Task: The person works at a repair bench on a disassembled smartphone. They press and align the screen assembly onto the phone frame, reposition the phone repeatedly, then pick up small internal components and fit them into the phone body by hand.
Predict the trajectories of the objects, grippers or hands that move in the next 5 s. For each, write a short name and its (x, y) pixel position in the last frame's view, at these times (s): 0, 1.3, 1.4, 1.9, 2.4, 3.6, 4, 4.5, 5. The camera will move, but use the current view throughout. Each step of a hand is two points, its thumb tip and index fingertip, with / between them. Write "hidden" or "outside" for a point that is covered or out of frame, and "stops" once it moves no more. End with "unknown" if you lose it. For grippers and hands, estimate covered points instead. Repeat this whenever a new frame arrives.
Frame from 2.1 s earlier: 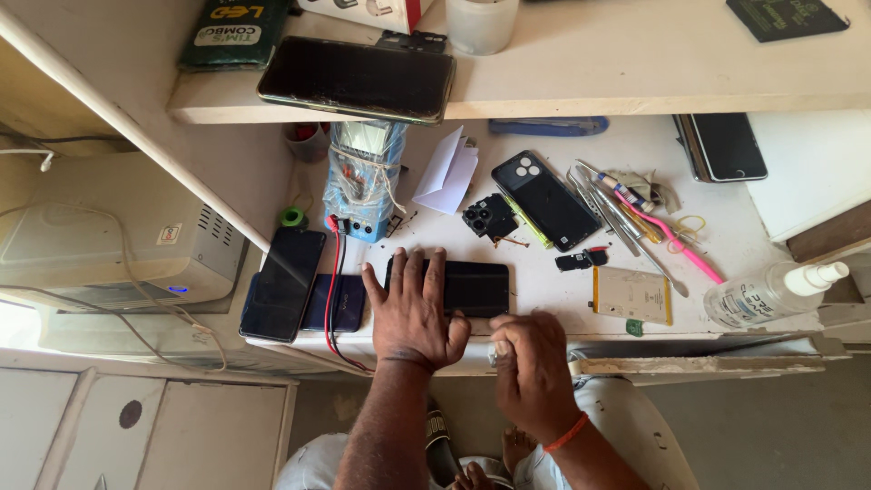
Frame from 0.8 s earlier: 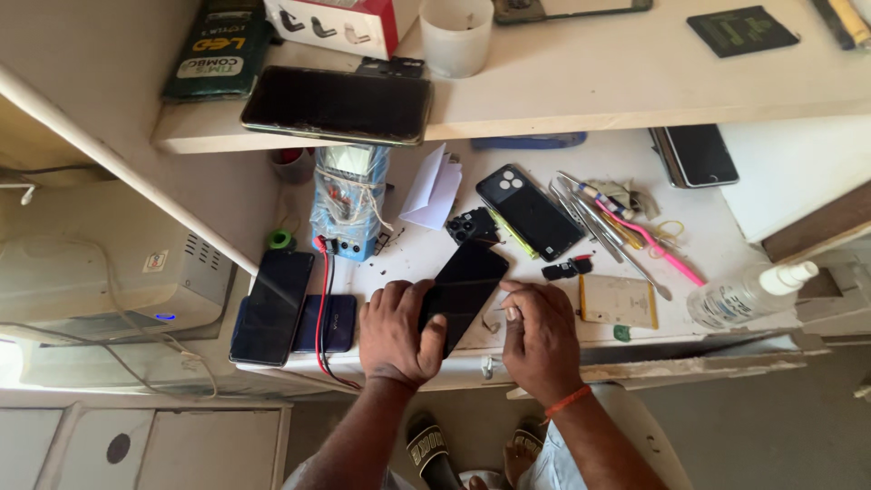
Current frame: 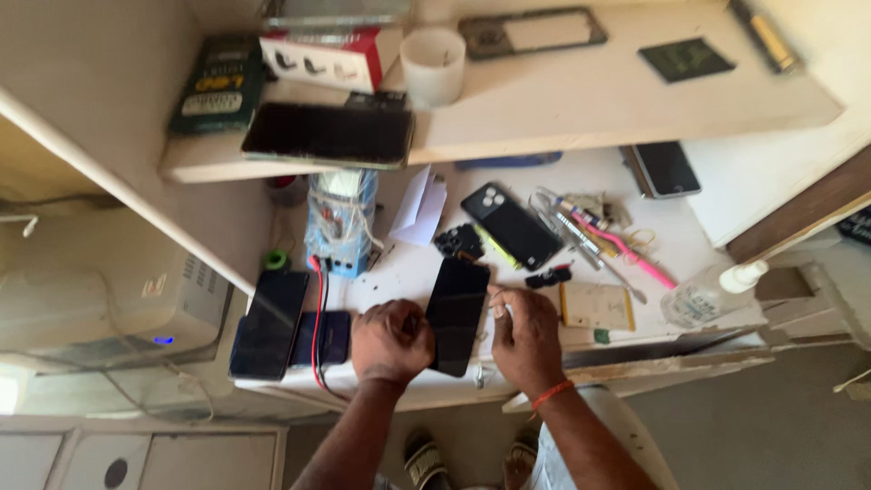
small thin metal blade: (497, 309) (486, 266) (486, 266) (487, 267) (493, 285) (488, 270) (486, 269) (488, 275) (489, 285)
left hand: (423, 323)/(420, 320) (450, 340)/(445, 286) (450, 339)/(445, 285) (459, 334)/(447, 286) stops
right hand: (499, 306)/(496, 301) (496, 267)/(492, 264) (495, 268)/(491, 263) (493, 273)/(490, 269) (497, 286)/(492, 280) (494, 272)/(489, 265) (493, 277)/(488, 271) (493, 281)/(490, 275) (499, 287)/(490, 283)

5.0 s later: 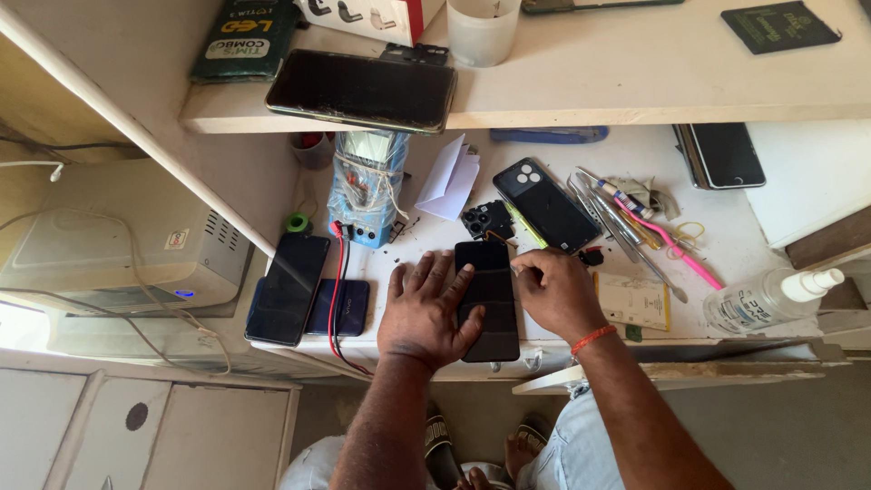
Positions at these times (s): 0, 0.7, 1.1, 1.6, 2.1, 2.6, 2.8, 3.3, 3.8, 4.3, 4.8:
small thin metal blade: (513, 267) (516, 280) (517, 284) (517, 308) (521, 325) (523, 348) (524, 359) (557, 301) (510, 246) stops
right hand: (523, 270)/(514, 264) (526, 283)/(518, 276) (527, 285)/(519, 280) (529, 312)/(519, 303) (531, 325)/(525, 318) (531, 351)/(529, 347) (534, 364)/(532, 360) (566, 314)/(561, 305) (521, 252)/(517, 248) stops

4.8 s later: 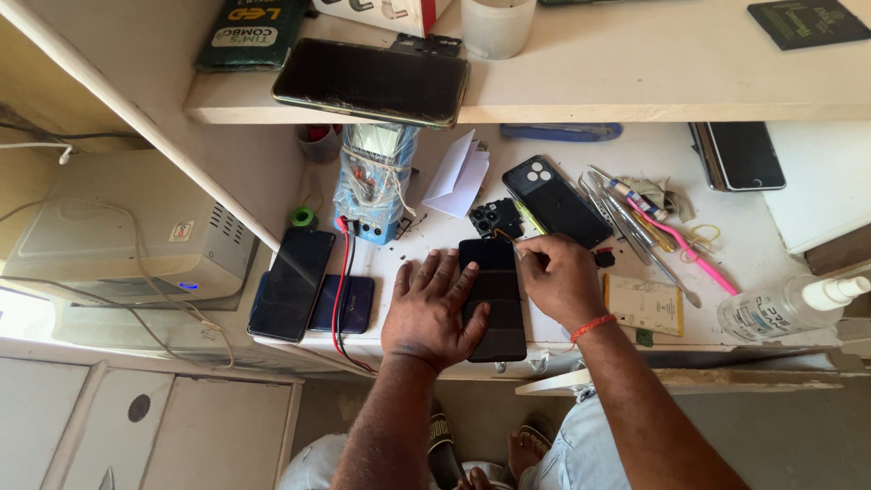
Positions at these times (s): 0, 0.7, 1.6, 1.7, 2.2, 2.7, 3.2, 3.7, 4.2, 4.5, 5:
small thin metal blade: (517, 250) (521, 283) (529, 346) (529, 350) (531, 364) (531, 282) (525, 277) (529, 280) (522, 270) (525, 249) (523, 248)
left hand: (483, 306)/(470, 262) (484, 305)/(470, 261) (484, 305)/(471, 262) (485, 304)/(471, 261) (485, 305)/(470, 261) (482, 301)/(471, 259) (478, 301)/(468, 257) (485, 296)/(459, 247) (510, 267)/(450, 248) (503, 250)/(462, 253) (495, 236)/(490, 246)
right hand: (524, 252)/(521, 246) (533, 286)/(524, 280) (536, 345)/(533, 339) (538, 354)/(534, 348) (539, 369)/(532, 365) (546, 291)/(541, 283) (534, 279)/(533, 266) (538, 282)/(537, 273) (536, 269)/(529, 266) (533, 256)/(528, 253) (548, 264)/(544, 260)

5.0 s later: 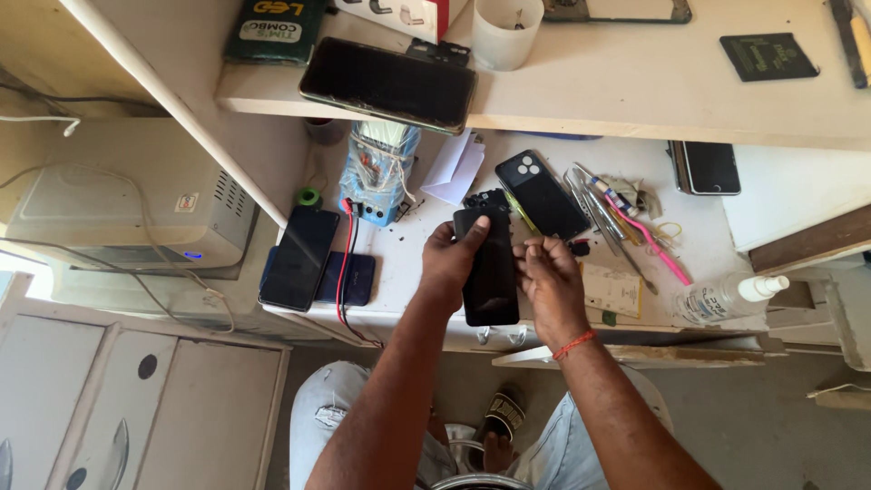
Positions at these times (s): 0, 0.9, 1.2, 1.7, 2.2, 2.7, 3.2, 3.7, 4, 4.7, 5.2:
black smartphone with screen assembly: (487, 267) (480, 282) (480, 284) (478, 283) (476, 283) (476, 284) (478, 285) (477, 286) (478, 283) (477, 277) (481, 271)
small thin metal blade: (509, 233) (505, 231) (503, 233) (501, 234) (501, 240) (504, 257) (506, 273) (506, 278) (506, 295) (511, 333) (522, 320)
left hand: (484, 220)/(478, 229) (477, 240)/(476, 240) (477, 241)/(480, 243) (476, 241)/(482, 240) (476, 239)/(478, 234) (479, 236)/(480, 234) (481, 238)/(480, 235) (481, 239)/(481, 239) (478, 233)/(478, 232) (471, 228)/(473, 227) (471, 228)/(453, 210)
right hand: (530, 249)/(527, 245) (510, 237)/(510, 229) (508, 239)/(506, 231) (508, 240)/(505, 231) (505, 244)/(505, 235) (506, 260)/(506, 254) (508, 277)/(507, 269) (511, 284)/(507, 275) (510, 299)/(508, 291) (517, 337)/(515, 332) (527, 325)/(525, 319)

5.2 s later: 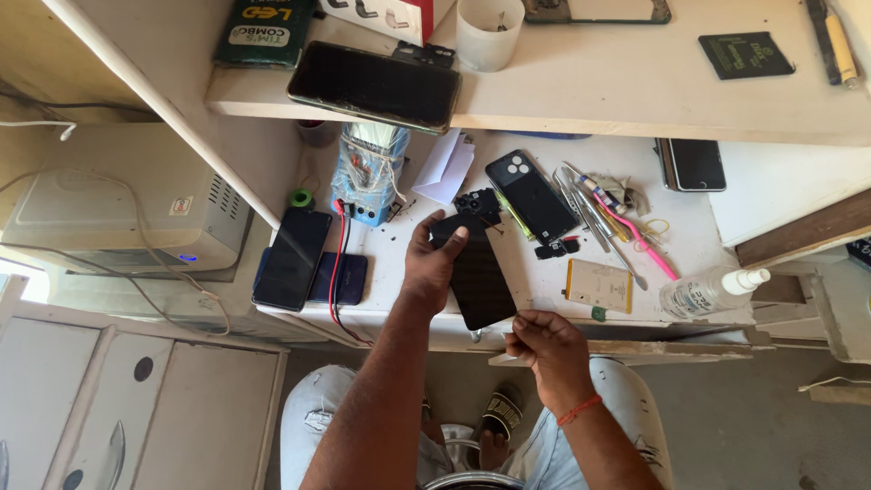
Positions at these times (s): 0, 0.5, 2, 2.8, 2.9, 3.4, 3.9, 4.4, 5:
black smartphone with screen assembly: (475, 271) (471, 254) stops
small thin metal blade: (516, 318) (527, 283) (529, 284) (529, 282) (529, 282) (524, 275) (524, 271) (517, 275) (505, 264)
left hand: (465, 228)/(447, 210) (477, 231)/(421, 210) (477, 247)/(427, 221) (478, 246)/(427, 220) (480, 244)/(426, 219) (480, 245)/(428, 219) (481, 245)/(429, 221) stops
right hand: (521, 324)/(519, 318) (526, 286)/(527, 280) (532, 285)/(535, 276) (533, 287)/(536, 280) (533, 287)/(536, 283) (529, 281)/(529, 278) (528, 278)/(532, 271) (519, 280)/(525, 272) (511, 267)/(516, 262)

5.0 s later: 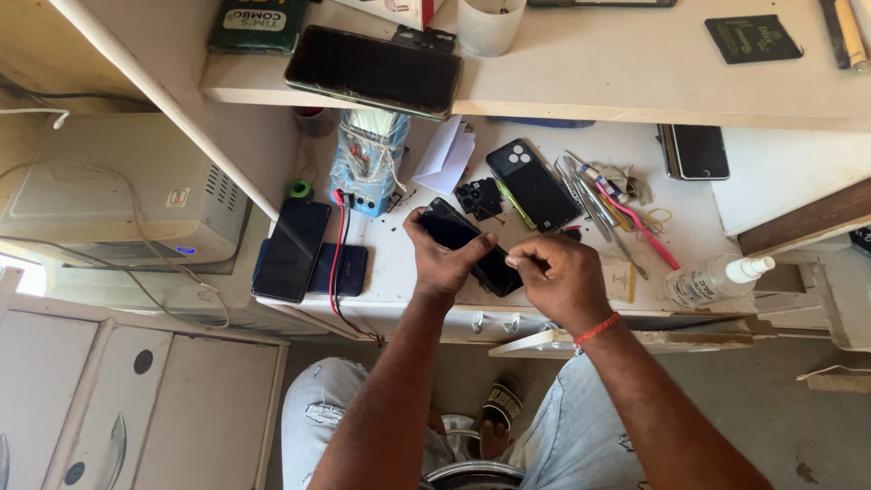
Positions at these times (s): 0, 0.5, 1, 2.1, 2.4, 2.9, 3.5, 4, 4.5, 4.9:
small thin metal blade: (506, 255) (507, 254) (505, 255) (542, 250) (538, 273) (529, 285) (530, 283) (529, 279) (529, 280) hidden
right hand: (512, 257)/(517, 253) (510, 257)/(515, 251) (508, 259)/(514, 253) (546, 257)/(547, 251) (546, 281)/(548, 265) (535, 290)/(537, 281) (534, 289)/(534, 283) (534, 285)/(534, 282) (533, 284)/(532, 281) (525, 284)/(525, 278)

